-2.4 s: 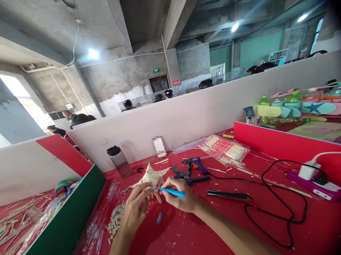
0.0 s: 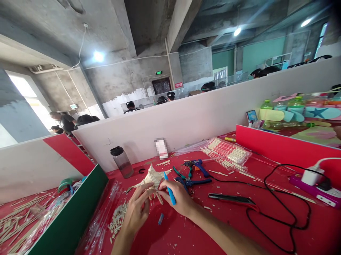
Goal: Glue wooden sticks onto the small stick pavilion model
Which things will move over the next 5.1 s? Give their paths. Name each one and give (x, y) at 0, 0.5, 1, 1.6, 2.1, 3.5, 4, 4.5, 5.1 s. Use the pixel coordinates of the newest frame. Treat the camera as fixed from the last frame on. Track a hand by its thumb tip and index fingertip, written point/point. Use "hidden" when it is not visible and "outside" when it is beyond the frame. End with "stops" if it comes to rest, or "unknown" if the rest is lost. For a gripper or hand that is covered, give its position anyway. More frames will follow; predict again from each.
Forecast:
blue marker pen: (170, 190) (171, 189) (172, 187) (173, 189) (173, 191) (176, 197) (176, 198) (175, 203) (175, 203)
translucent blue pen cap: (161, 219) (161, 219) (161, 219) (161, 219) (161, 219) hidden hidden (153, 200) (155, 201)
short wooden stick piece: (155, 191) (157, 190) (158, 190) (159, 191) (158, 195) (165, 212) (166, 215) (168, 225) (168, 225)
left hand: (146, 197)/(157, 192) (153, 197)/(153, 183) (151, 192)/(155, 183) (149, 186)/(152, 174) (156, 202)/(159, 192) (146, 210)/(149, 206) (137, 212)/(144, 208) (154, 198)/(153, 198) (157, 201)/(155, 198)
right hand: (160, 193)/(160, 193) (159, 191)/(160, 190) (159, 192)/(162, 190) (161, 193)/(163, 191) (163, 197)/(163, 195) (167, 214)/(169, 208) (169, 217)/(170, 210) (170, 228)/(171, 218) (170, 227)/(171, 216)

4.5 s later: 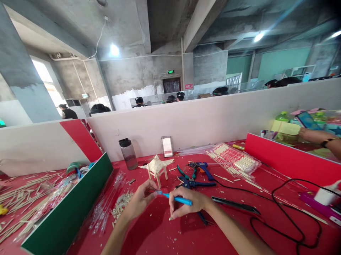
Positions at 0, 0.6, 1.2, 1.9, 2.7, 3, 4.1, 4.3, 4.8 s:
blue marker pen: (179, 199) (179, 199) (178, 202) (169, 194) (170, 192) stops
short wooden stick piece: (170, 218) (170, 218) (170, 220) (167, 211) (171, 210) stops
left hand: (159, 191)/(157, 191) (162, 194)/(159, 192) (170, 198)/(171, 199) (164, 192)/(164, 195) (153, 196)/(156, 199) (137, 192)/(139, 195) (137, 196)/(134, 180) (137, 209)/(139, 195) (128, 190)/(129, 192)
right hand: (173, 221)/(174, 212) (173, 221)/(174, 210) (176, 226)/(174, 212) (169, 214)/(170, 207) (173, 213)/(174, 207) stops

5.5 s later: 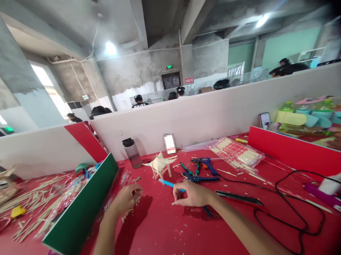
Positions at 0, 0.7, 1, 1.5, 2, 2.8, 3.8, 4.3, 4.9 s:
translucent blue pen cap: (161, 181) (164, 178) (164, 178) (164, 177) (163, 175) (164, 174) (164, 176) (173, 183) (173, 176)
short wooden stick piece: (173, 203) (174, 199) (174, 198) (174, 198) (173, 197) (173, 196) (174, 198) (166, 195) (164, 189)
left hand: (141, 191)/(144, 192) (174, 198)/(172, 204) (176, 198)/(173, 204) (175, 198)/(171, 204) (167, 191)/(165, 196) (169, 198)/(170, 200) (172, 199)/(176, 201) (162, 196)/(164, 199) (161, 191)/(163, 193)
right hand: (176, 205)/(177, 202) (178, 201)/(177, 199) (178, 200)/(177, 198) (176, 200)/(176, 198) (175, 199)/(176, 195) (175, 197)/(176, 195) (178, 198)/(177, 198) (178, 202)/(177, 198) (189, 190)/(193, 173)

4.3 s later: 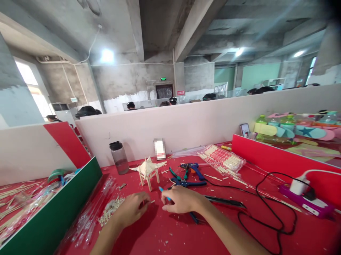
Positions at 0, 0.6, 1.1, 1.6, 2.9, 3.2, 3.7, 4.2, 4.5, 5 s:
blue marker pen: (165, 195) (157, 189) stops
translucent blue pen cap: (160, 188) (161, 181) stops
large dark blue cutter: (185, 184) (180, 189) (178, 188) hidden (159, 196) (158, 197) (156, 198) stops
short wooden stick piece: (152, 202) (151, 195) (151, 190) (149, 186) hidden hidden hidden hidden hidden hidden
left hand: (148, 203)/(150, 207) (148, 198)/(150, 201) (150, 192)/(151, 196) (150, 186)/(150, 193) (147, 196)/(152, 189) (147, 196)/(152, 189) (147, 198)/(151, 192) stops
right hand: (165, 210)/(164, 205) (177, 197)/(182, 178) (178, 193)/(181, 184) unknown

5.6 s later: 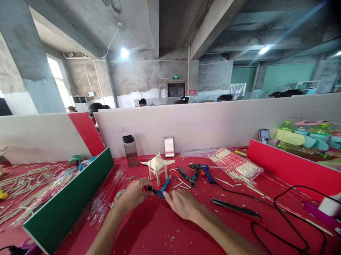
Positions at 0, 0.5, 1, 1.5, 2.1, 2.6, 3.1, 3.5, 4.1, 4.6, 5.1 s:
large dark blue cutter: (161, 194) (160, 196) (162, 193) (164, 193) (168, 194) (165, 207) stops
short wooden stick piece: hidden hidden hidden (152, 187) (149, 182) (152, 186) (163, 192) stops
left hand: (151, 191)/(154, 189) (150, 192)/(153, 191) (151, 189)/(153, 183) (152, 187)/(154, 188) (149, 182)/(150, 184) (152, 186)/(153, 190) (163, 191)/(162, 193) stops
right hand: (165, 192)/(173, 205) (164, 193)/(172, 205) (166, 189)/(174, 206) (167, 187)/(175, 208) (170, 195)/(176, 198) (162, 217)/(168, 197) (165, 193)/(165, 194) stops

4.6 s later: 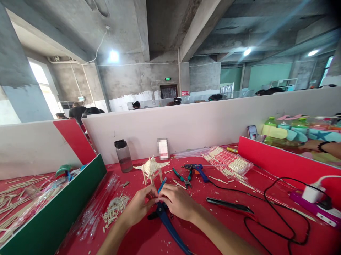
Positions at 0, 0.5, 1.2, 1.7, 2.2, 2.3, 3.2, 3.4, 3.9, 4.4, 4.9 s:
blue hot glue gun: (198, 168) (198, 168) (198, 168) (198, 168) (198, 168) (197, 167) (187, 155) (183, 160) (182, 165) (174, 180) (173, 178)
short wooden stick piece: (158, 198) (158, 198) (158, 198) (158, 197) (146, 186) (147, 187) (148, 185) (147, 184) stops
left hand: (159, 197)/(158, 200) (159, 197)/(157, 199) (159, 197)/(157, 198) (158, 196)/(158, 198) (146, 187)/(148, 188) (147, 188)/(148, 190) (150, 186)/(149, 188) (149, 184)/(148, 186) stops
right hand: (160, 197)/(160, 200) (161, 197)/(159, 199) (160, 199)/(160, 199) (160, 196)/(161, 197) (187, 178)/(185, 178) (190, 175)/(189, 175) (189, 163)/(189, 160) (182, 171)/(182, 166) (176, 174)/(174, 173) (166, 183)/(165, 183) (165, 180)/(167, 184)

